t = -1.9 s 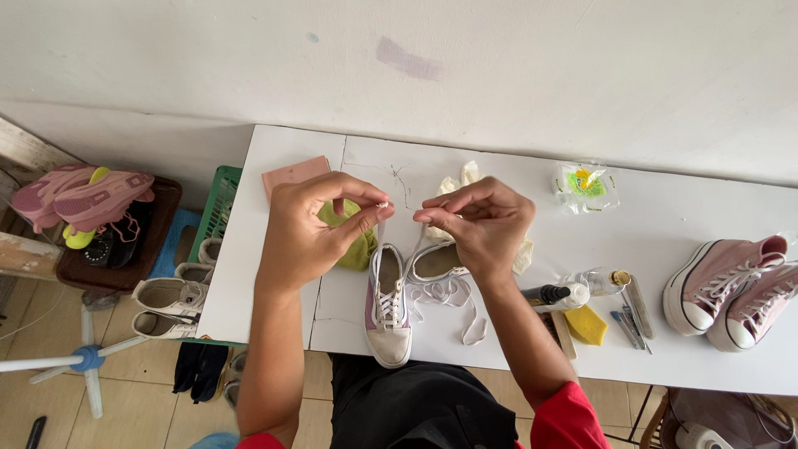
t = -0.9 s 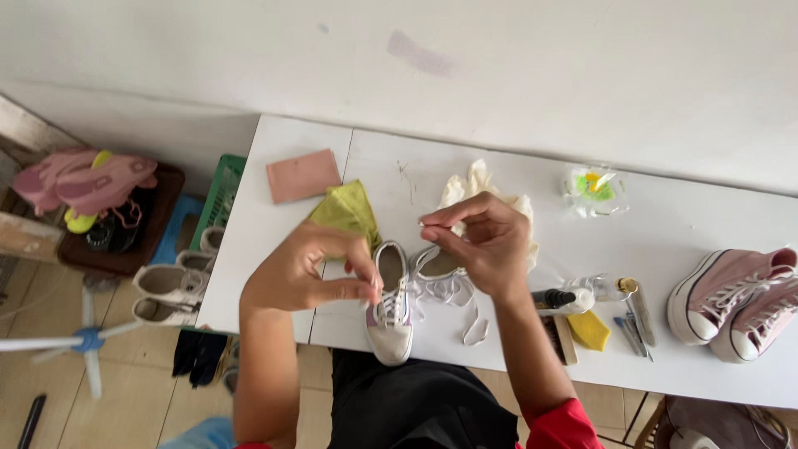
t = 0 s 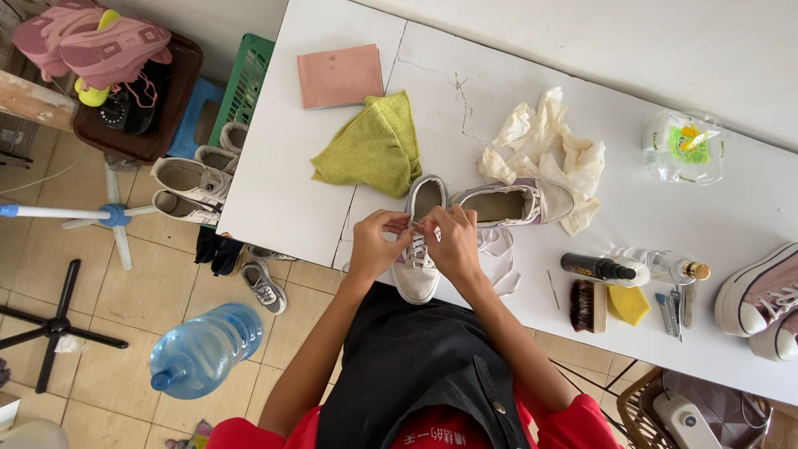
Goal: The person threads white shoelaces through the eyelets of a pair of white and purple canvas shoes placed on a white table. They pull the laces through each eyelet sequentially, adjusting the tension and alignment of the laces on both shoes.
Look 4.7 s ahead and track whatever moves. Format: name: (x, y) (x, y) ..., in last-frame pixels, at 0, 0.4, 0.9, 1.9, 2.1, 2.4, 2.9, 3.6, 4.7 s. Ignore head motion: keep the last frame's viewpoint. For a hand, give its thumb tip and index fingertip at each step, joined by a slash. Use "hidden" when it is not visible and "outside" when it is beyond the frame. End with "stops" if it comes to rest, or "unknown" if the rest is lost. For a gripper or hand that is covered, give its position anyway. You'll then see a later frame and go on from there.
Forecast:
left hand: (416, 231)/(409, 216) (411, 223)/(410, 219) (364, 220)/(356, 201) (397, 236)/(389, 218) (406, 236)/(408, 219) (399, 255)/(405, 243) (413, 254)/(432, 222) (372, 230)/(365, 228) (433, 245)/(434, 241)
right hand: (422, 225)/(429, 232) (418, 230)/(426, 230) (446, 246)/(447, 231) (443, 221)/(441, 217) (424, 235)/(422, 227) (402, 243)/(407, 244) (431, 255)/(425, 258) (450, 239)/(451, 238) (436, 240)/(438, 237)

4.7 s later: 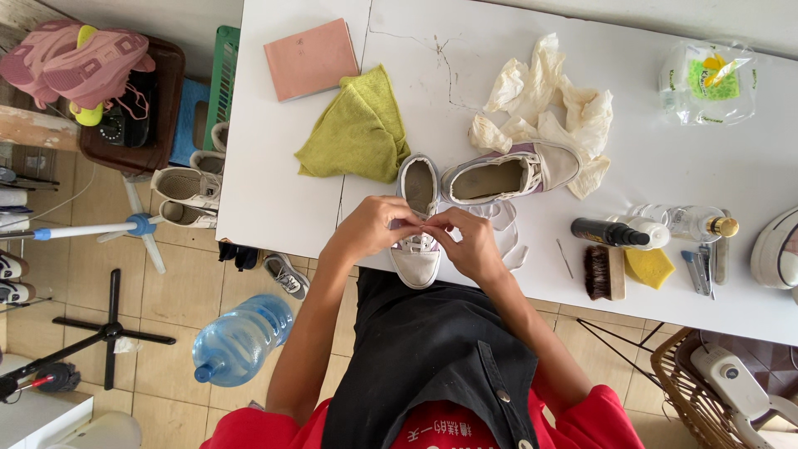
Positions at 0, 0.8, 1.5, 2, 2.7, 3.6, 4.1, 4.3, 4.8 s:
white shoelace: (418, 236) (417, 226) (419, 227) (422, 233) (417, 224) (418, 224) (421, 239) (420, 262) (416, 288)
left hand: (422, 233)/(423, 228) (422, 208)/(419, 207) (428, 212)/(431, 200) (428, 224)/(425, 204) (395, 223)/(384, 205) (398, 212)/(401, 209) (346, 247)/(355, 253) (374, 198)/(389, 213) (411, 178)/(403, 162)
right hand: (425, 227)/(427, 224) (443, 198)/(437, 195) (433, 213)/(438, 208) (440, 223)/(447, 223) (467, 226)/(470, 231) (436, 216)/(439, 216) (453, 230)/(442, 230) (454, 212)/(449, 207) (451, 170)/(463, 153)

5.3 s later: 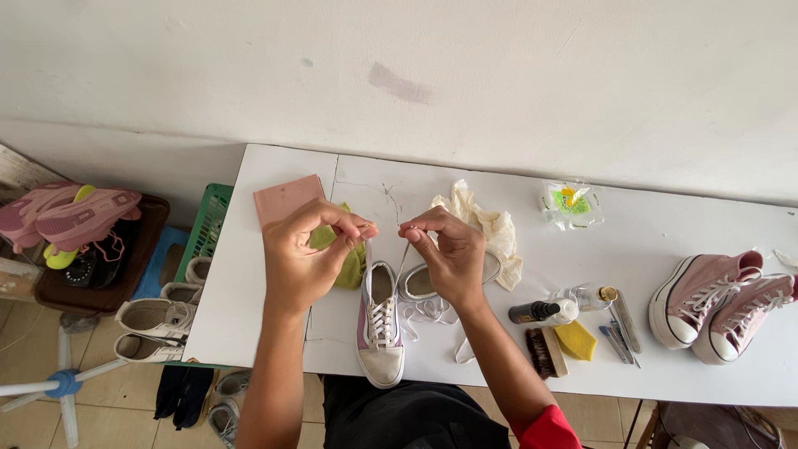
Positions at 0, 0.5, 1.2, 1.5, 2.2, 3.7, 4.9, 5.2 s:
left hand: (373, 229)/(364, 234) (383, 237)/(364, 246) (400, 260)/(401, 261) (394, 281)/(396, 283) (389, 297)/(388, 302) (359, 314)/(356, 285) (381, 295)/(381, 282) (384, 304)/(383, 284)
right hand: (405, 228)/(403, 227) (405, 233)/(410, 212) (410, 253)/(410, 251) (402, 267)/(403, 239) (395, 297)/(396, 306) (395, 317)/(400, 303) (381, 301)/(375, 299) (387, 295)/(384, 287)

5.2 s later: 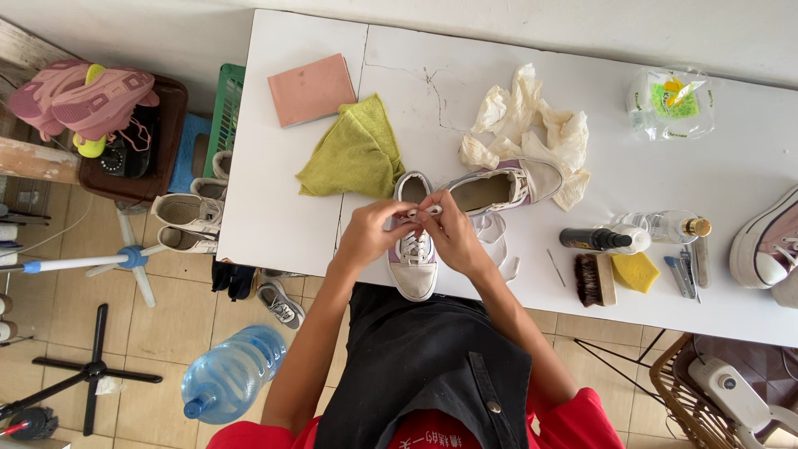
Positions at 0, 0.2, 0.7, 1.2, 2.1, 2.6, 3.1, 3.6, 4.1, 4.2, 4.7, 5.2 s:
white and purple canvas shoe: (413, 241) (413, 241) (413, 241) (413, 241) (413, 241) (413, 241) (360, 230) stops
white and purple canvas shoe: (503, 187) (503, 187) (503, 187) (503, 187) (503, 187) (503, 187) (503, 187) (503, 187) (516, 213) (506, 233) (458, 255) (454, 244)
white shoelace: (414, 237) (415, 243) (415, 239) (416, 236) (415, 233) (412, 234) (355, 237) (359, 227) stops
white shoelace: (495, 236) (495, 236) (495, 236) (495, 236) (495, 236) (495, 236) (495, 236) (495, 236) (522, 267) (537, 284) (511, 271) (525, 318)
left hand: (418, 227)/(419, 204) (422, 226)/(424, 221) (412, 225)/(417, 221) (419, 223)/(419, 216) (384, 212)/(382, 206) (387, 225)/(378, 218) (378, 260)/(345, 227) (452, 243)/(444, 206) (457, 230)/(460, 226) (438, 239)/(435, 242) (416, 235)/(427, 211) (440, 239)/(433, 205)
right hand: (422, 216)/(420, 207) (426, 205)/(426, 205) (420, 218)/(414, 216) (422, 242)/(420, 212) (431, 233)/(432, 236) (429, 248)/(440, 227) (372, 286)/(376, 230) (490, 241)/(501, 229) (507, 248)/(502, 244) (538, 246)/(526, 244) (470, 275)/(469, 282) (458, 281)/(460, 298)

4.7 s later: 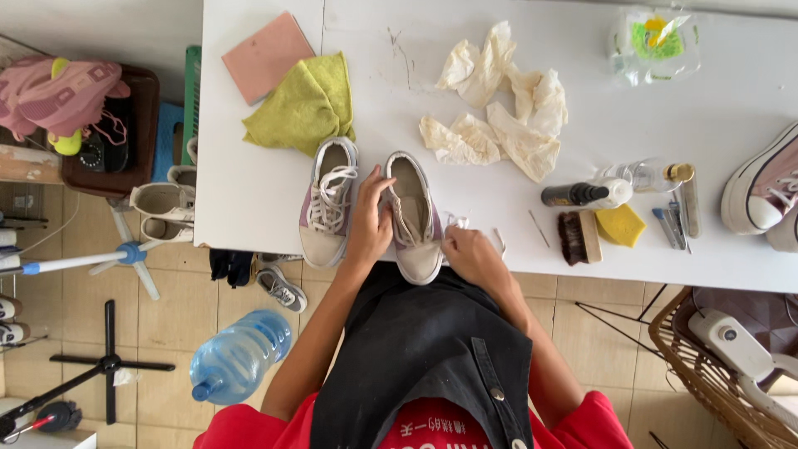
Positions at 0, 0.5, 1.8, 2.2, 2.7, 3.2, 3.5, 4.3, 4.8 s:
white shoelace: (459, 226) (426, 262) (384, 259) (374, 210) (398, 233) (409, 231) (411, 228) (407, 233) (407, 220)
left hand: (386, 204)/(393, 177) (411, 206)/(401, 171) (407, 241)/(409, 232) (305, 183)/(308, 191) (414, 234)/(417, 225) (424, 230)/(426, 225) (424, 229)/(423, 225) (418, 217)/(418, 220) (417, 229)/(417, 227)
right hand: (448, 241)/(448, 249) (427, 246)/(430, 264) (412, 228)/(418, 236) (467, 211)/(468, 227) (423, 227)/(427, 241) (427, 226)/(428, 230) (428, 229)/(425, 224) (426, 236)/(426, 234) (426, 232)/(425, 232)

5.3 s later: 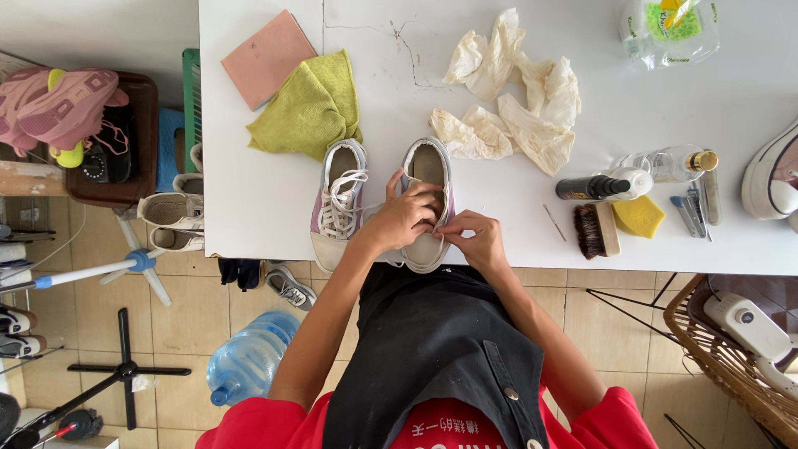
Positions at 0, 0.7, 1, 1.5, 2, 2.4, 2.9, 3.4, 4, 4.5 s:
white and purple canvas shoe: (426, 205) (426, 206) (428, 203) (428, 203) (442, 195) (448, 194) (448, 194) (435, 191) (431, 186) (431, 183)
white shoelace: (435, 232) (438, 236) (433, 229) (431, 233) (431, 224) (435, 222) (457, 215) (442, 222) (428, 216) (427, 209)
left hand: (434, 230)/(433, 225) (437, 232)/(437, 228) (432, 203)/(435, 198) (426, 242)/(427, 226) (411, 235)/(416, 227) (416, 236)/(416, 237) (449, 223)/(451, 238) (433, 243)/(427, 252) (434, 242)/(428, 251) (436, 238)/(430, 249)
right hand: (436, 234)/(438, 230) (432, 238)/(438, 228) (437, 242)/(441, 226) (436, 242)/(458, 235) (478, 229)/(492, 220) (448, 221)/(449, 208) (431, 240)/(425, 244) (458, 222)/(475, 202) (433, 234)/(443, 242) (424, 227)/(436, 241)

